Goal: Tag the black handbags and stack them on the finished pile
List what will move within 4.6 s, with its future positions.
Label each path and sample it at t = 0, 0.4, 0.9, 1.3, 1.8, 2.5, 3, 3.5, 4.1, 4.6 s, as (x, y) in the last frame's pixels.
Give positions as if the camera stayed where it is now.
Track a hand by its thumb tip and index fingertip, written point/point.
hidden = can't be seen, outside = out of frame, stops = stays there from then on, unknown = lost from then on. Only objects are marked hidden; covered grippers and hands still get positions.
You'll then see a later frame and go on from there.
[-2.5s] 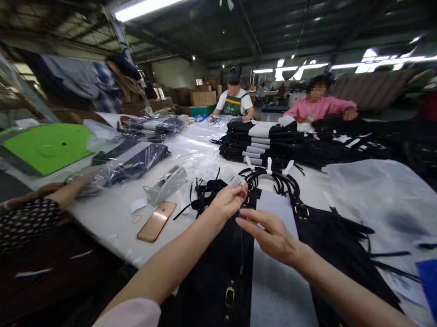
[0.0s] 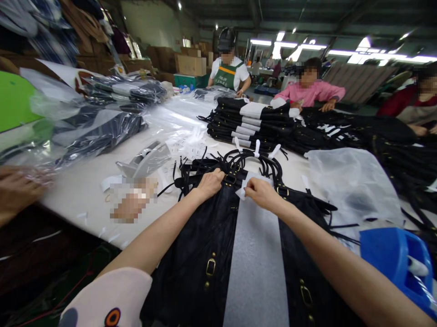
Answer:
grey paper hang tag: (242, 192) (225, 196) (223, 205) (223, 201) (225, 192) (224, 193) (225, 193) (226, 191) hidden hidden
left hand: (220, 179)/(222, 180) (220, 180)/(221, 181) (218, 181)/(222, 181) (217, 179)/(221, 180) (224, 184)/(224, 187) (232, 182)/(230, 182) (232, 183)/(233, 185) (233, 184)/(235, 187) stops
right hand: (247, 187)/(247, 191) (239, 193)/(242, 191) (234, 208)/(233, 200) (234, 206)/(231, 206) (235, 193)/(236, 194) (238, 181)/(240, 182) stops

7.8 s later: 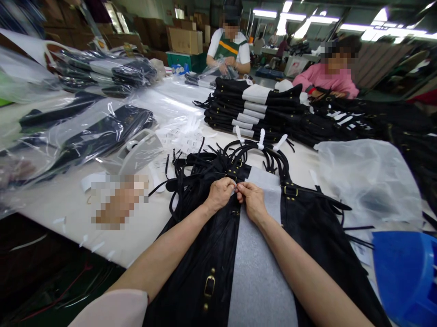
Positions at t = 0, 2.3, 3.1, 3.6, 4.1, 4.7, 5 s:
white barcode hang tag: hidden (409, 280) (383, 246) (344, 238) (311, 270) (259, 218) (264, 210)
left hand: (232, 185)/(236, 189) (294, 235)/(291, 214) (358, 250)/(346, 247) (306, 224)/(294, 223) (272, 227)/(265, 229) (223, 174)/(229, 174) (224, 175)/(230, 174)
right hand: (238, 185)/(238, 188) (410, 288)/(395, 265) (369, 244)/(361, 229) (335, 236)/(327, 226) (268, 237)/(260, 206) (236, 177)/(236, 184) (234, 178)/(234, 186)

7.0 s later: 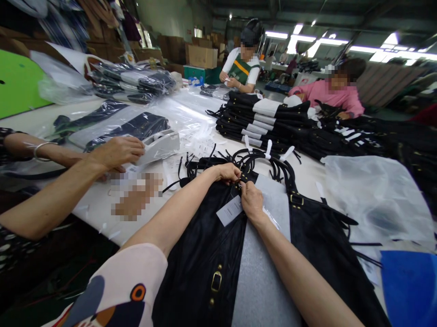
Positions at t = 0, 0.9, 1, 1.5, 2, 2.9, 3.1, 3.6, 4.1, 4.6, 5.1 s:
white barcode hang tag: (270, 218) (270, 218) (269, 218) (267, 217) (253, 218) (242, 202) (241, 202) (241, 203) (242, 202) (246, 199) (236, 198)
left hand: (236, 182)/(239, 182) (236, 183)/(240, 182) (236, 182)/(240, 183) (237, 183)/(239, 182) (236, 178)/(240, 179) (233, 175)/(231, 174) (234, 177)/(231, 175) (232, 173)/(231, 172) (233, 180)/(232, 176) (234, 183)/(235, 182) (237, 198)/(233, 195)
right hand: (242, 183)/(244, 188) (243, 182)/(245, 187) (243, 182)/(245, 187) (244, 184)/(242, 188) (247, 185)/(244, 187) (247, 192)/(249, 189) (246, 192)/(248, 190) (247, 193)/(250, 191) (250, 193)/(252, 192) (251, 194)/(250, 192) (242, 197)/(243, 198)

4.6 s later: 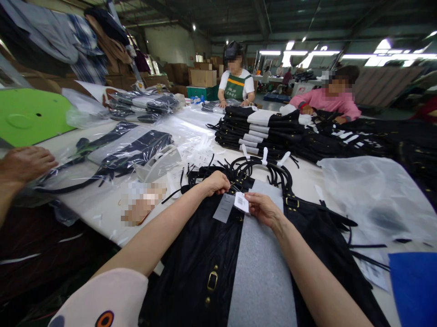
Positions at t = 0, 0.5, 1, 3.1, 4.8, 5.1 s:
white barcode hang tag: (242, 203) (232, 202) (234, 197) (212, 213) (241, 111) (256, 51)
black handbag with paper band: (261, 258) (261, 258) (261, 258) (261, 258) (269, 174) (282, 79)
left hand: (230, 188)/(230, 187) (231, 201)/(228, 199) (232, 197)/(227, 196) unknown
right hand: (244, 197)/(244, 195) (236, 201)/(238, 201) (238, 201)/(239, 200) outside outside unknown

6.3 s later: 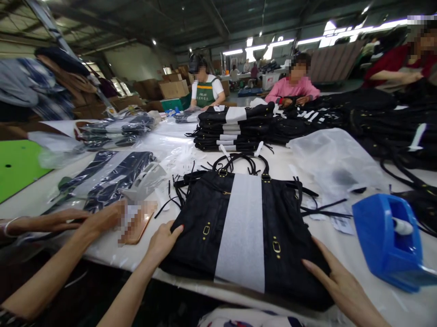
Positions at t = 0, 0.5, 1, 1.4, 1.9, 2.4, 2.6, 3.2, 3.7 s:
left hand: (180, 225)/(179, 223) (195, 217)/(198, 202) (210, 228)/(217, 216) (227, 186)/(223, 177) (225, 185)/(220, 175) (224, 185)/(219, 177) (221, 183)/(218, 177) (176, 166)/(176, 164) (182, 169)/(181, 167)
right hand: (312, 261)/(314, 238) (276, 255)/(270, 231) (248, 267)/(241, 240) (249, 264)/(244, 238) (339, 222)/(343, 223) (313, 208)/(316, 210) (241, 183)/(239, 178) (212, 188)/(212, 178) (211, 187)/(212, 178)

